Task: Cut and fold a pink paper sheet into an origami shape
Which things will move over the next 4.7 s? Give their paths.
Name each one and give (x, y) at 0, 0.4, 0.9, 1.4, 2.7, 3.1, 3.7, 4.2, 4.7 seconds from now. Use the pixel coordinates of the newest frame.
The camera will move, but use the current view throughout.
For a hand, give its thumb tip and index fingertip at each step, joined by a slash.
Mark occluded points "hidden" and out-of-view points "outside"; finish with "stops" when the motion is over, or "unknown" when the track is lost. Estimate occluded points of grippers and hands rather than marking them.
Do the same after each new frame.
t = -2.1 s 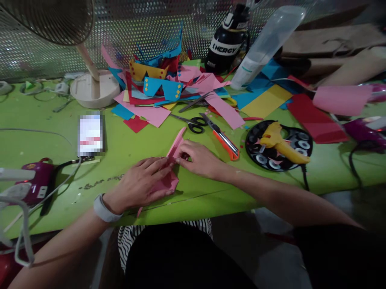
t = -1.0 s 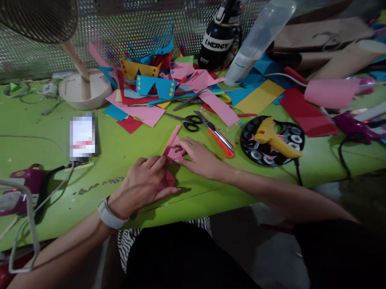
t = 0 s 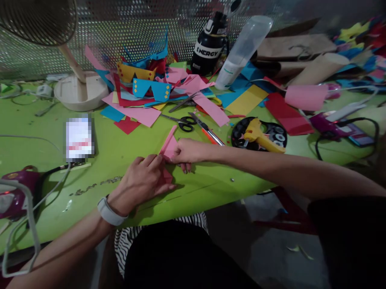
folded pink origami paper: (166, 157) (166, 158) (166, 159) (155, 167) (158, 166) (157, 168) (154, 137) (156, 139) (155, 142)
left hand: (176, 187)/(163, 167) (176, 186)/(164, 168) (176, 188)/(163, 169) (147, 173)/(152, 156) (156, 185)/(155, 154) (143, 165)/(141, 162) (153, 148)/(147, 154) (160, 141)/(159, 142) (163, 144)/(161, 148)
right hand: (165, 164)/(179, 167) (170, 165)/(185, 166) (170, 161)/(186, 163) (165, 162)/(177, 164) (165, 153)/(171, 152) (159, 162)/(167, 159) (173, 136)/(175, 137) (170, 139)/(171, 142) (165, 143)/(163, 141)

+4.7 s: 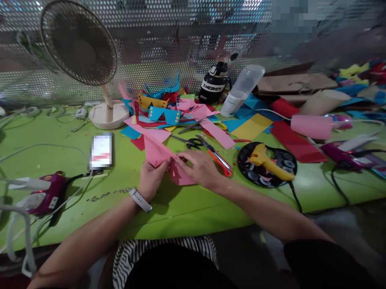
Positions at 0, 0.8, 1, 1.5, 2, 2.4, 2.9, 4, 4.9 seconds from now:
folded pink origami paper: (167, 158) (164, 158) (165, 158) (169, 166) (178, 191) (165, 174) (163, 172) (167, 179) (165, 178)
left hand: (174, 160)/(172, 164) (168, 156)/(167, 155) (170, 158)/(169, 158) (172, 160)/(169, 158) (187, 187)/(177, 191) (173, 167)/(168, 166) (156, 159)/(152, 159) (170, 194)/(171, 171) (167, 190)/(171, 171)
right hand: (176, 160)/(174, 158) (174, 162)/(170, 158) (172, 166)/(174, 168) (173, 168)/(180, 173) (179, 161)/(180, 161) (191, 147)/(185, 134) (178, 185)/(164, 184) (187, 201)/(173, 197) (178, 191)/(177, 192)

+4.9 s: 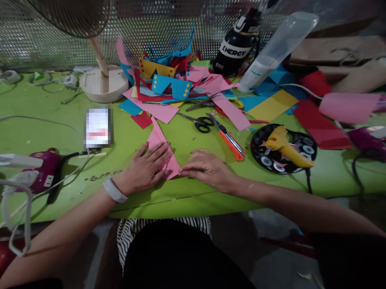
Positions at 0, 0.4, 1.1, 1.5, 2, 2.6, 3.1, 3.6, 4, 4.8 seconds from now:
right hand: (182, 174)/(181, 174) (176, 165)/(180, 168) (190, 179)/(183, 178) (181, 166)/(180, 160) (177, 166)/(178, 163) (179, 166)/(181, 165) (178, 167)/(179, 163) (180, 168)/(173, 163) (177, 178)/(175, 165) (173, 181)/(176, 162)

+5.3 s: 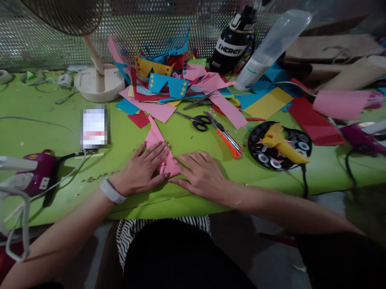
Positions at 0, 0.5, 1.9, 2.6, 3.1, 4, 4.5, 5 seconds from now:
folded pink origami paper: (167, 156) (163, 150) stops
left hand: (169, 176)/(170, 149) (162, 176)/(171, 168) (166, 187)/(172, 178) (166, 189)/(172, 179) (165, 188)/(174, 174) (176, 197)/(176, 176) (170, 199)/(172, 180) (169, 199)/(171, 183)
right hand: (171, 179)/(173, 162) (172, 182)/(175, 164) (173, 182)/(173, 162) (173, 185)/(172, 163) (181, 182)/(174, 161) (182, 195)/(175, 167) (184, 188)/(175, 168) (174, 178)/(184, 173)

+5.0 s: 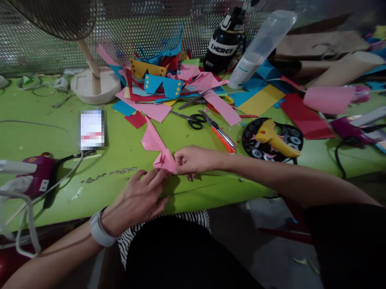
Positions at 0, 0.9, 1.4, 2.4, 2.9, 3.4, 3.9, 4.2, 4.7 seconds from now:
folded pink origami paper: (160, 149) (173, 161) (173, 150) (168, 152) (169, 153) (170, 154) (170, 153) stops
left hand: (167, 197)/(168, 181) (135, 184)/(140, 175) (159, 177)/(160, 165) (174, 186)/(174, 163) (168, 181)/(172, 164) (165, 177)/(172, 164) (166, 183)/(174, 170) (167, 183)/(174, 170) (173, 193)/(174, 167)
right hand: (171, 176)/(180, 171) (177, 148)/(169, 146) (171, 155)/(178, 155) (192, 179)/(185, 169) (187, 173)/(178, 171) (182, 174)/(176, 174) (183, 178)/(177, 179) (182, 177)/(178, 178) (175, 167)/(175, 166)

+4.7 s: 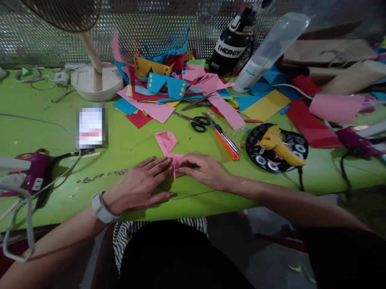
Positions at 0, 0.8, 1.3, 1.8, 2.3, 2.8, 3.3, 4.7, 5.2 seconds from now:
left hand: (173, 197)/(175, 170) (175, 197)/(172, 170) (174, 198)/(173, 165) (175, 195)/(173, 163) (176, 198)/(172, 164) (175, 196)/(172, 162) stops
right hand: (176, 170)/(176, 169) (178, 166)/(179, 170) (177, 165)/(176, 163) (177, 166)/(176, 164) (178, 166)/(174, 164) (178, 167)/(174, 164) (177, 167)/(172, 164) (180, 166)/(173, 158) (179, 165)/(175, 164)

